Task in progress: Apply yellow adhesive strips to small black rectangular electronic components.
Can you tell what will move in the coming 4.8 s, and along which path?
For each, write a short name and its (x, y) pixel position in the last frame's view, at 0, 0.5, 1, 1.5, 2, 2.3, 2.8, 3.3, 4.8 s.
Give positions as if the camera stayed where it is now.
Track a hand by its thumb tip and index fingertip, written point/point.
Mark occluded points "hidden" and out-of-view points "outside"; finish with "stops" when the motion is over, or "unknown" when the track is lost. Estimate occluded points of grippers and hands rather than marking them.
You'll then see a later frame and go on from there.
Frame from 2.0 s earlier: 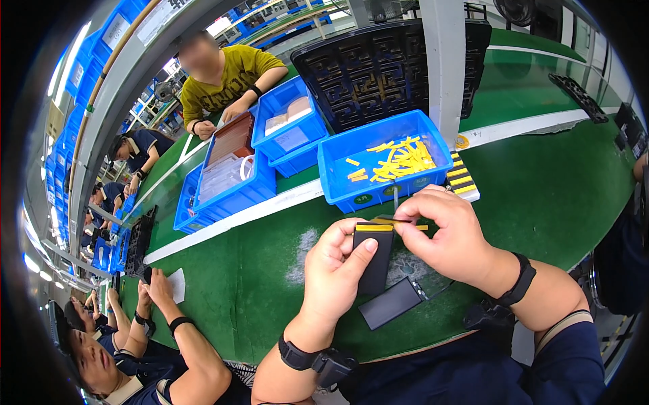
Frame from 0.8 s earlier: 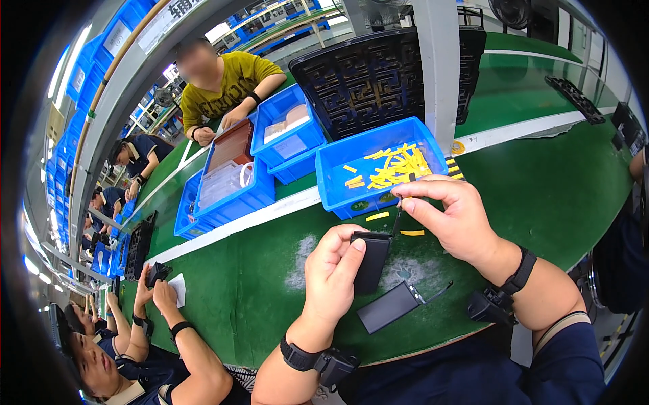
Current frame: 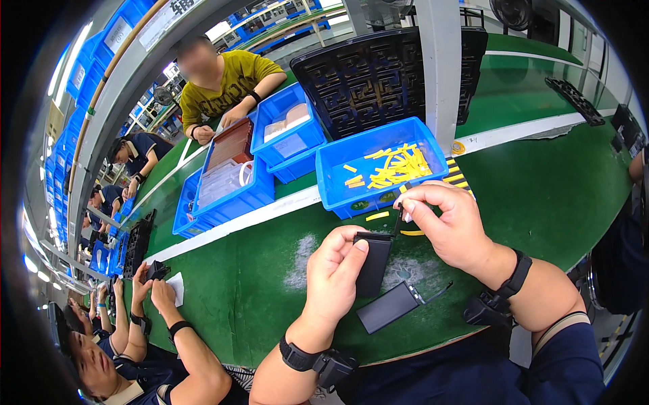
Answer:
black rectangular component with flex cable: (371, 263) (320, 262) (279, 259) stops
black rectangular component with flex cable: (387, 308) (387, 308) (387, 308) (401, 296) (379, 271) (381, 270) (381, 272) (374, 268) (369, 263)
yellow adhesive strip: (404, 189) (388, 218) (378, 247) (382, 227) (385, 246) (387, 244) (380, 242) (375, 238) (370, 235)
left hand: (362, 240)/(367, 233) (282, 235)/(274, 227) (368, 249)/(361, 228) (404, 303)/(393, 278) (381, 256)/(377, 243) (383, 254)/(380, 240) (383, 254)/(380, 240) (371, 247)/(367, 234) (368, 245)/(368, 228)
right hand: (407, 206)/(401, 204) (405, 224)/(385, 187) (390, 243)/(380, 232) (396, 227)/(391, 221) (393, 238)/(390, 232) (396, 235)/(394, 232) (394, 241)/(395, 232) (400, 242)/(402, 234) (402, 230)/(402, 226)

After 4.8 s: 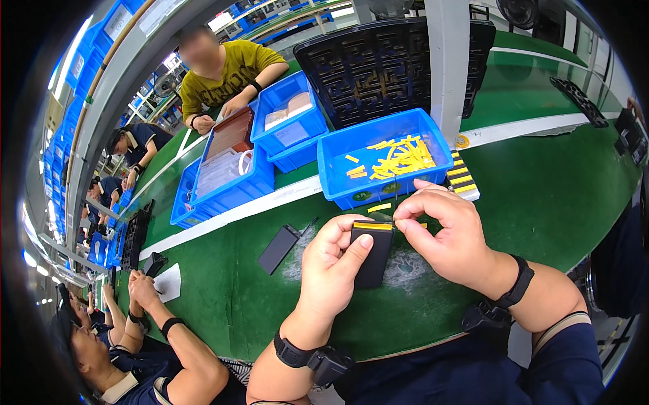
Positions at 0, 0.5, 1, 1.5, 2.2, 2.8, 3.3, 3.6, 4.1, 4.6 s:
yellow adhesive strip: (372, 226) (376, 225) (380, 228) (372, 222) (376, 225) (380, 228) (372, 222) (380, 226) (406, 189) hidden
left hand: (370, 236)/(371, 219) (376, 238)/(371, 220) (380, 241)/(374, 223) (373, 235)/(366, 217) (379, 241)/(369, 222) (382, 243)/(373, 224) (376, 238)/(366, 218) (382, 242)/(375, 223) (360, 229)/(367, 220) (362, 231)/(373, 229)
right hand: (405, 222)/(405, 218) (404, 224)/(406, 220) (400, 231)/(403, 229) (400, 220)/(400, 212) (399, 225)/(402, 218) (399, 226)/(402, 218) (399, 222)/(403, 213) (398, 225)/(401, 218) (433, 169)/(423, 139) (411, 198)/(409, 202)

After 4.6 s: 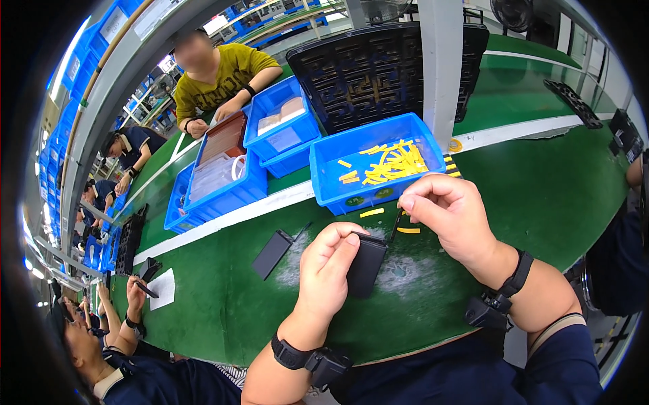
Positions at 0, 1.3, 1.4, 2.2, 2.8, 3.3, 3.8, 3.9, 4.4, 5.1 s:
black rectangular component with flex cable: (366, 265) (363, 267) (363, 267) (305, 262) (265, 256) stops
left hand: (355, 237)/(366, 235) (350, 233)/(362, 234) (351, 233)/(363, 234) (317, 233)/(312, 214) (329, 256)/(331, 234) (329, 255)/(326, 239) (330, 253)/(329, 239) (328, 254)/(328, 241) (338, 199)/(335, 164) (487, 312)/(490, 302)
right hand: (403, 203)/(401, 208) (399, 204)/(391, 206) (400, 204)/(392, 207) (387, 243)/(366, 199) (384, 255)/(368, 228) (388, 251)/(378, 233) (388, 251)/(380, 236) (386, 251)/(380, 235) (404, 228)/(394, 213) (566, 398)/outside

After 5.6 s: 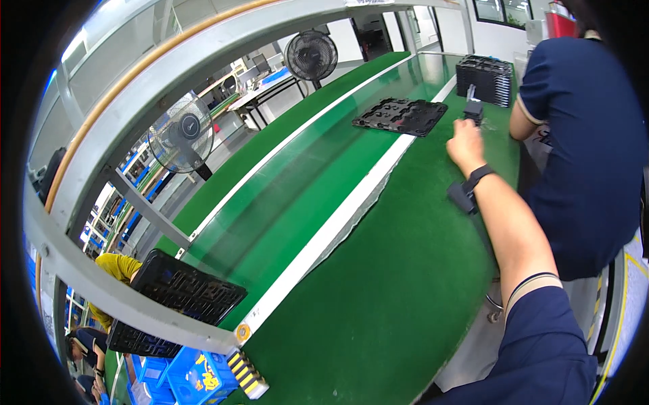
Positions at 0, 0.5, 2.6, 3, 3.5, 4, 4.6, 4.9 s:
stack of black rectangular components: (473, 113) (471, 104) outside outside outside stops
sheet of yellow and black adhesive strips: (244, 372) (244, 372) (244, 372) (244, 372) (244, 372) (259, 360) (199, 402) outside
right hand: (457, 138)/(458, 127) (475, 112)/(477, 99) outside/(302, 404) outside outside (263, 362)/(273, 345) (204, 400)/(215, 402) outside

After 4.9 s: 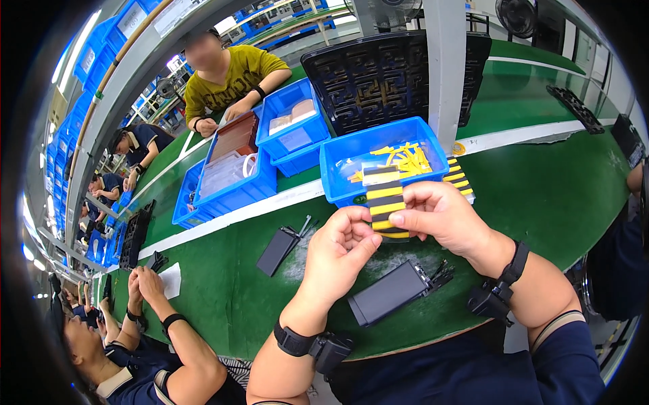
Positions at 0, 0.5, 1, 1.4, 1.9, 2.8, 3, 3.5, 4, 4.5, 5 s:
black rectangular component with flex cable: (387, 293) (387, 293) (387, 293) (387, 293) (387, 293) (385, 261) (388, 261) (389, 262) (387, 262) (384, 258) (378, 253)
sheet of yellow and black adhesive strips: (386, 202) (403, 194) (395, 216) (396, 217) (429, 187) (419, 221) (421, 218) (427, 228) (428, 232) (448, 240) (419, 283)
yellow adhesive strip: hidden hidden (386, 237) (385, 238) (401, 211) (394, 236) (396, 233) (394, 234) (386, 232) stops
left hand: (378, 237)/(371, 219) (363, 235)/(359, 219) (371, 242)/(370, 221) (374, 244)/(372, 221) (341, 245)/(336, 232) (386, 252)/(380, 242) (387, 248)/(384, 228) (388, 250)/(385, 228) (386, 251)/(381, 229) (382, 247)/(377, 221) (376, 257)/(380, 214)
right hand: (393, 209)/(397, 219) (397, 206)/(397, 207) (396, 220)/(396, 213) (395, 222)/(395, 210) (407, 203)/(404, 184) (403, 230)/(401, 220) (404, 227)/(404, 216) (404, 227)/(402, 218) (403, 238)/(407, 223) (426, 220)/(429, 204) (404, 248)/(404, 244)

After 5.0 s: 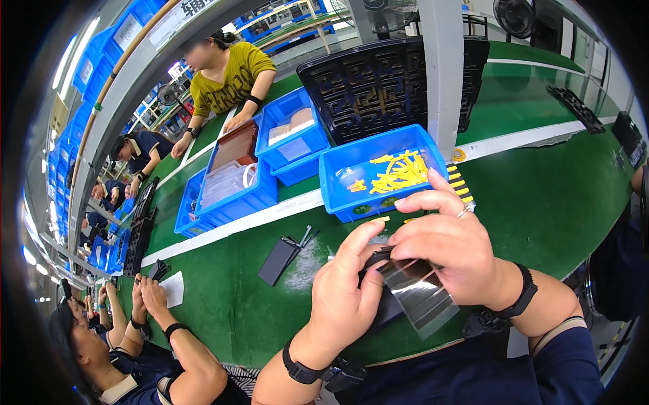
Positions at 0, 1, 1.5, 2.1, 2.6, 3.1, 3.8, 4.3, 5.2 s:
black rectangular component with flex cable: (377, 265) (379, 260) (368, 263) (381, 271) (381, 272) (345, 253) (281, 259) stops
black rectangular component with flex cable: (386, 309) (386, 309) (386, 309) (386, 309) (386, 309) (386, 309) (386, 309) (401, 290) (390, 273)
sheet of yellow and black adhesive strips: (419, 294) (427, 261) (431, 177) (428, 167) (420, 181) (418, 182) (395, 217) (422, 205) (417, 240)
yellow adhesive strip: hidden hidden hidden hidden hidden hidden (389, 249) (393, 216) (391, 250)
left hand: (376, 268)/(379, 226) (384, 261)/(376, 233) (368, 247)/(365, 227) (377, 261)/(378, 240) (378, 259)/(379, 239) (339, 234)/(345, 217) (370, 250)/(364, 225) (406, 298)/(396, 265) (391, 263)/(384, 241)
right hand: (403, 260)/(403, 256) (407, 242)/(412, 231) (427, 178)/(425, 163) (418, 201)/(411, 187) (418, 201)/(405, 200) (420, 204)/(406, 201) (397, 237)/(386, 183) (408, 216)/(411, 198) (402, 244)/(398, 232)

